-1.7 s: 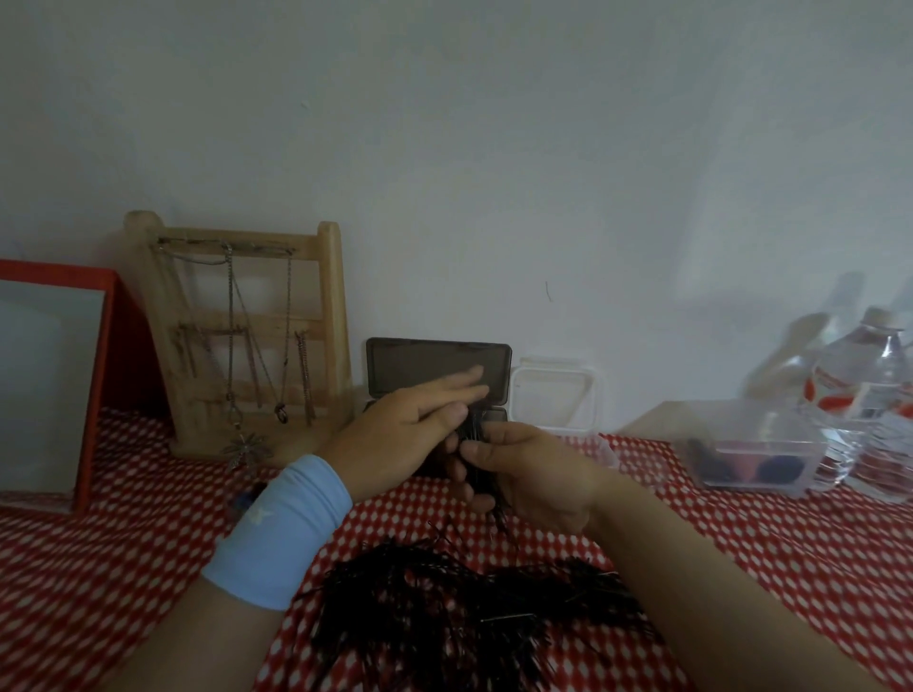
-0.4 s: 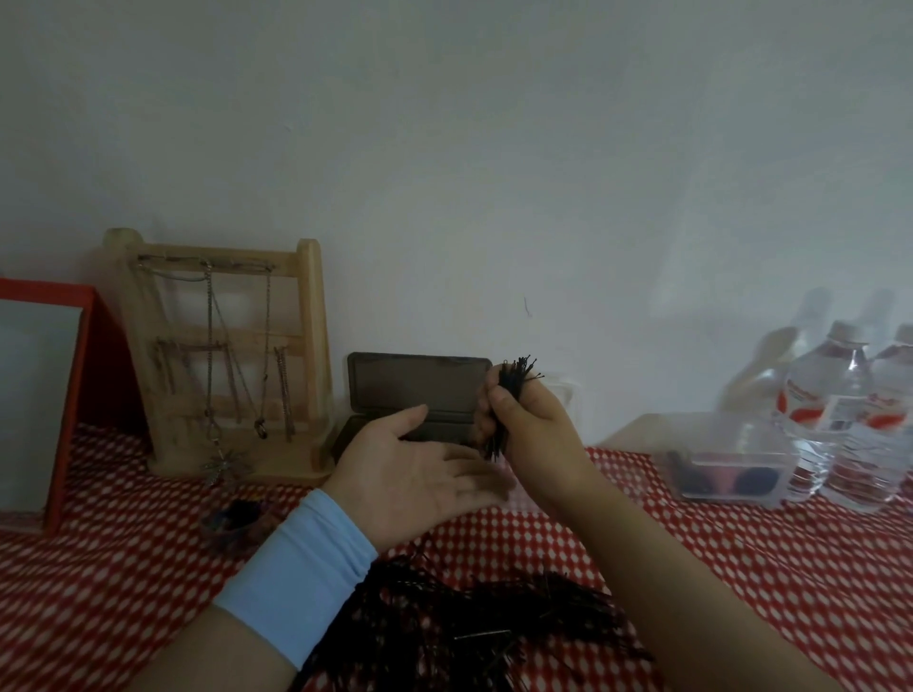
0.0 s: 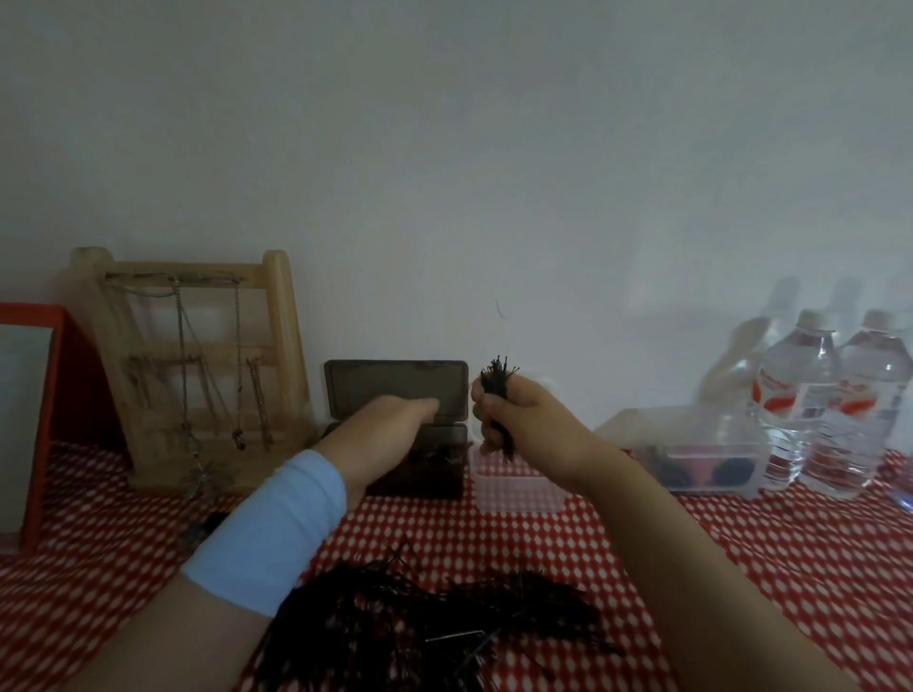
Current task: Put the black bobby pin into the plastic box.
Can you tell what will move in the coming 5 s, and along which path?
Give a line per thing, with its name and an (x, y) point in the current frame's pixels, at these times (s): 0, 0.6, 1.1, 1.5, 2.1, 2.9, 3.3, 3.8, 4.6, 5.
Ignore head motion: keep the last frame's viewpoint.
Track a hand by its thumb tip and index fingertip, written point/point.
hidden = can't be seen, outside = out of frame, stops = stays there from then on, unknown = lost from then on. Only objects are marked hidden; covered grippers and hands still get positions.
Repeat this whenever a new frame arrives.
bunch of black bobby pins: (498, 402) (505, 460) (524, 498) (519, 497) (519, 497) (519, 497) (519, 497) (519, 497) hidden hidden
bunch of black bobby pins: hidden hidden hidden hidden hidden hidden hidden (449, 586) (444, 507) (418, 505)
pile of black bobby pins: (414, 621) (414, 621) (414, 621) (414, 621) (433, 652) (421, 662) (404, 657) (395, 661) (378, 653) (378, 653)
left hand: (436, 402)/(449, 428) (467, 423)/(488, 410) (509, 481)/(498, 484) (479, 468)/(481, 463) (499, 627)/(493, 588) (492, 608)/(504, 571) (448, 621)/(453, 540) (435, 619)/(427, 554) (426, 504)/(423, 496) (411, 480)/(400, 454)
right hand: (480, 399)/(473, 405) (509, 471)/(487, 438) (531, 464)/(502, 471) (515, 445)/(487, 446) (536, 652)/(517, 575) (579, 644)/(574, 619) (484, 577)/(471, 543) (460, 602)/(442, 551) (450, 522)/(447, 542) (410, 523)/(378, 530)

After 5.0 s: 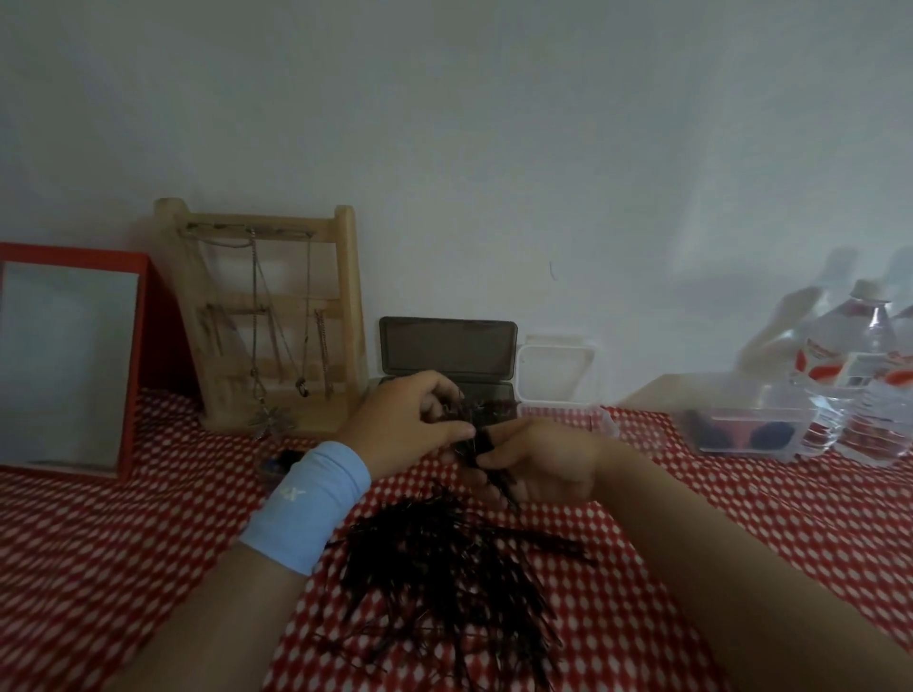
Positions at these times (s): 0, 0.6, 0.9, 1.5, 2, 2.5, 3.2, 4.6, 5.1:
bunch of black bobby pins: (481, 447) (484, 453) (497, 453) (500, 443) (505, 440) (508, 441) (528, 380) (566, 437) (560, 434)
left hand: (475, 424)/(462, 401) (471, 399)/(473, 391) (416, 351)/(436, 371) (482, 398)/(499, 370) (490, 408)/(514, 374) (488, 383)/(505, 373) (469, 383)/(513, 422) (559, 445)/(541, 442) (490, 449)/(499, 448)
right hand: (473, 463)/(446, 466) (474, 463)/(457, 459) (486, 462)/(472, 458) (484, 445)/(469, 444) (486, 435)/(474, 434) (489, 436)/(479, 433) (510, 372)/(503, 365) (585, 416)/(558, 424) (509, 455)/(498, 457)

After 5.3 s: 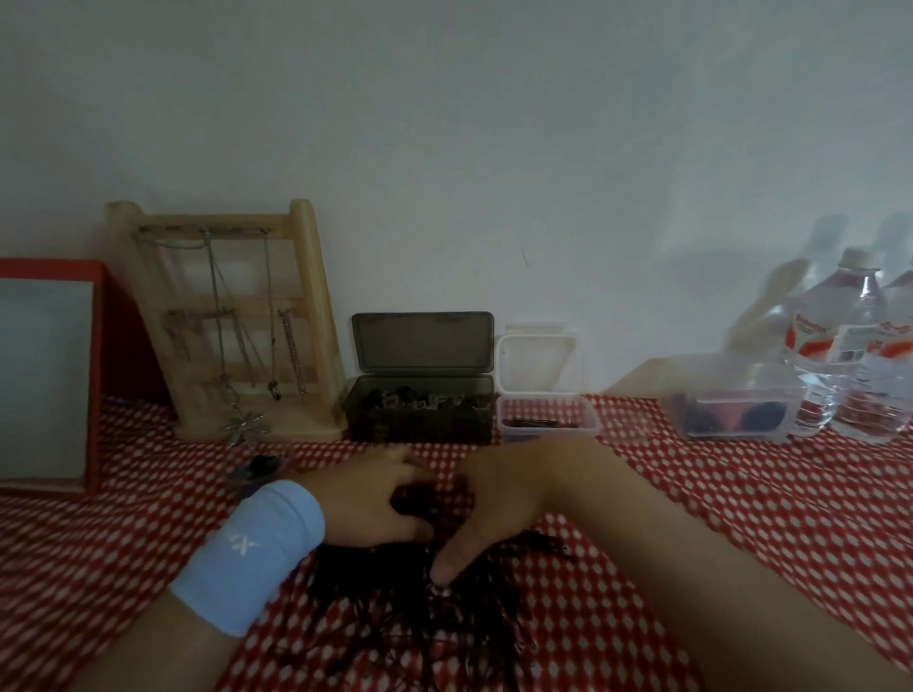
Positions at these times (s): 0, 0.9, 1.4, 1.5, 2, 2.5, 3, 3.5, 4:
bunch of black bobby pins: hidden (454, 522) (446, 508) (441, 510) (431, 503) (455, 457) (472, 450) (489, 444) (439, 462)
left hand: (442, 524)/(451, 481) (459, 528)/(456, 495) (453, 522)/(461, 494) (441, 522)/(449, 480) (417, 456)/(426, 455) (423, 436)/(430, 424) (413, 441)/(423, 424) (420, 471)/(428, 462) (410, 411)/(445, 399)
right hand: (436, 574)/(425, 498) (473, 574)/(483, 527) (473, 531)/(456, 473) (464, 533)/(447, 480) (460, 501)/(441, 489) (442, 468)/(451, 484) (462, 467)/(458, 485) (487, 465)/(481, 471) (420, 476)/(399, 485)

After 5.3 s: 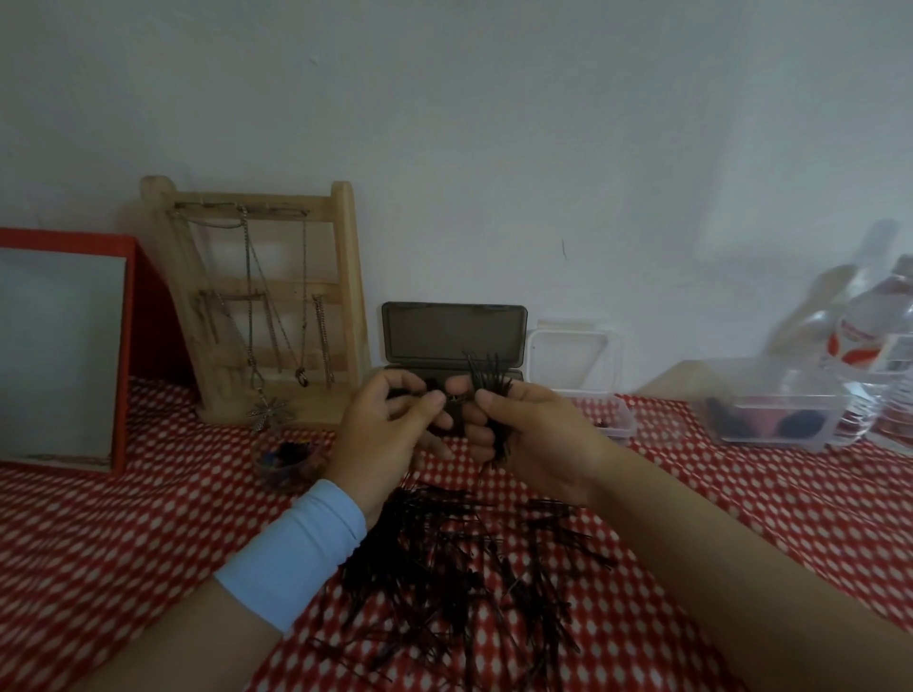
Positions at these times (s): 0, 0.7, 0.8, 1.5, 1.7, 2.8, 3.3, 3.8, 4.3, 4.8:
bunch of black bobby pins: (492, 404) (485, 437) (483, 439) (522, 397) (547, 356) (570, 372) (577, 423) (565, 422) hidden hidden
pile of black bobby pins: (435, 568) (435, 568) (435, 568) (435, 568) (435, 568) (435, 568) (435, 568) (451, 587) (451, 569) (449, 555)
left hand: (437, 390)/(427, 387) (452, 407)/(480, 385) (454, 403)/(483, 378) (447, 361)/(471, 363) (475, 378)/(521, 411) (539, 355)/(555, 341) (565, 426)/(581, 406) (580, 605)/(542, 516) (509, 582)/(509, 484) (486, 643)/(493, 489)
right hand: (474, 396)/(447, 394) (461, 430)/(456, 440) (461, 437)/(461, 446) (502, 373)/(500, 382) (528, 349)/(529, 344) (574, 379)/(553, 377) (592, 403)/(560, 407) (568, 542)/(524, 481) (553, 582)/(551, 541) (525, 544)/(508, 514)

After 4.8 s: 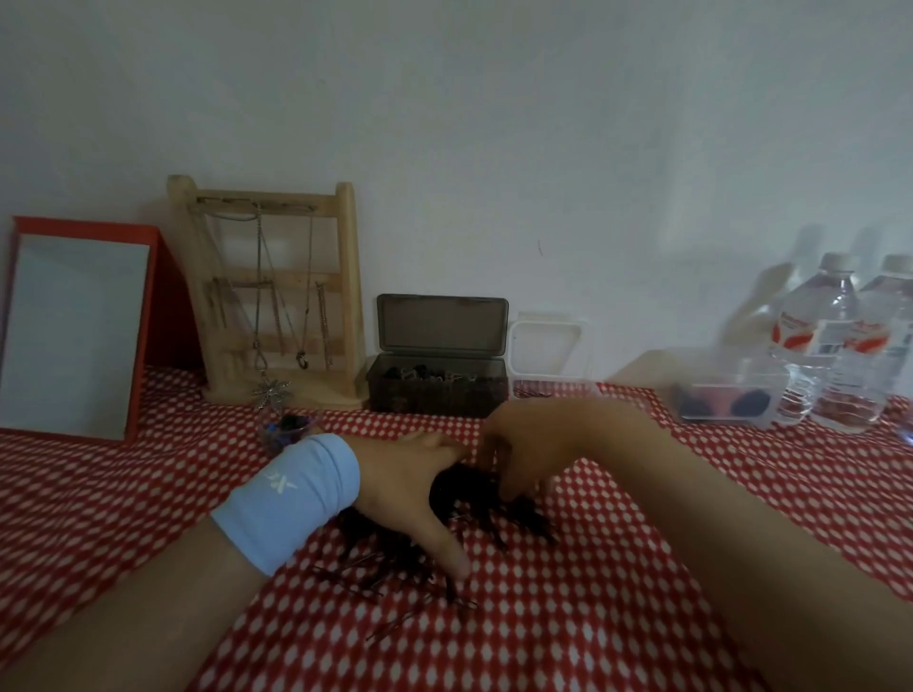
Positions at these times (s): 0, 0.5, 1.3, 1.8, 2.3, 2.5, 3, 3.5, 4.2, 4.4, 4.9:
bunch of black bobby pins: hidden hidden (463, 478) (471, 463) (505, 435) (520, 435) (522, 409) (526, 406) (541, 380) (552, 360) (570, 331)
pile of black bobby pins: (435, 518) (430, 515) (420, 519) (404, 521) (410, 504) stops
left hand: (466, 566)/(475, 451) (482, 515)/(491, 442) (472, 514)/(465, 465) (466, 510)/(455, 430) (461, 426)/(471, 422) (452, 416)/(464, 414) (479, 405)/(492, 412) (537, 355)/(552, 352) (531, 343)/(552, 340) (522, 302)/(539, 304) (522, 315)/(559, 355)
right hand: (502, 495)/(488, 473) (496, 494)/(505, 492) (474, 508)/(465, 469) (479, 462)/(470, 456) (496, 437)/(496, 452) (504, 438)/(496, 458) (504, 406)/(486, 415) (498, 397)/(491, 401) (521, 369)/(514, 372) (530, 349)/(531, 345) (563, 319)/(547, 317)

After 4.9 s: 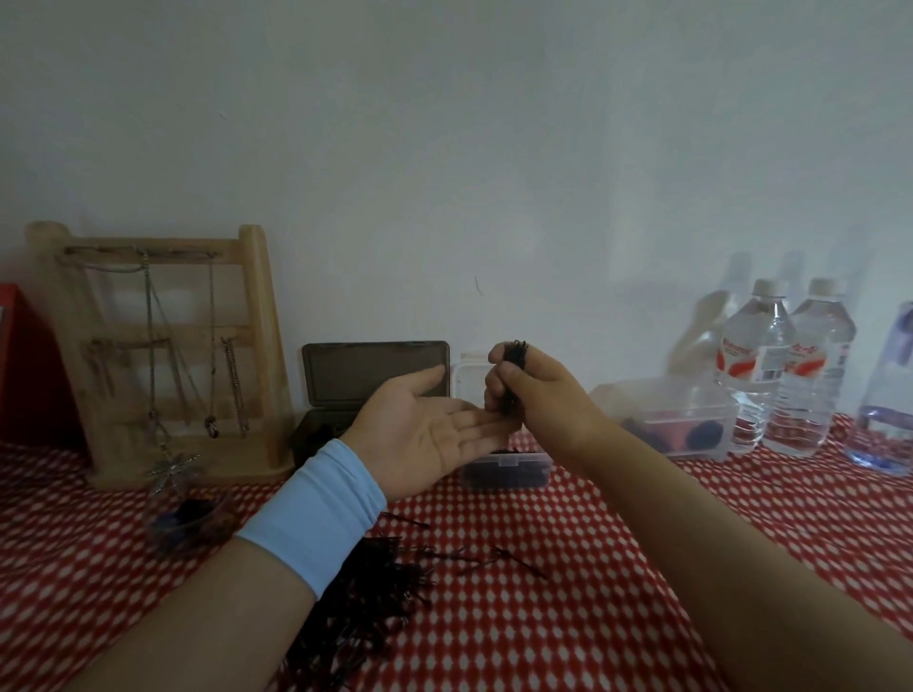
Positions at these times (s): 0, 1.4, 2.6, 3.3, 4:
bunch of black bobby pins: (512, 378) (496, 446) hidden hidden hidden
pile of black bobby pins: (357, 599) (357, 599) (338, 601) (339, 580) (388, 585)
left hand: (457, 365)/(502, 406) (476, 441)/(483, 407) (336, 652)/(362, 517) (322, 650)/(344, 573) (279, 670)/(284, 600)
right hand: (504, 364)/(486, 364) (503, 427)/(485, 433) (371, 552)/(338, 518) (326, 639)/(325, 557) (361, 691)/(329, 594)

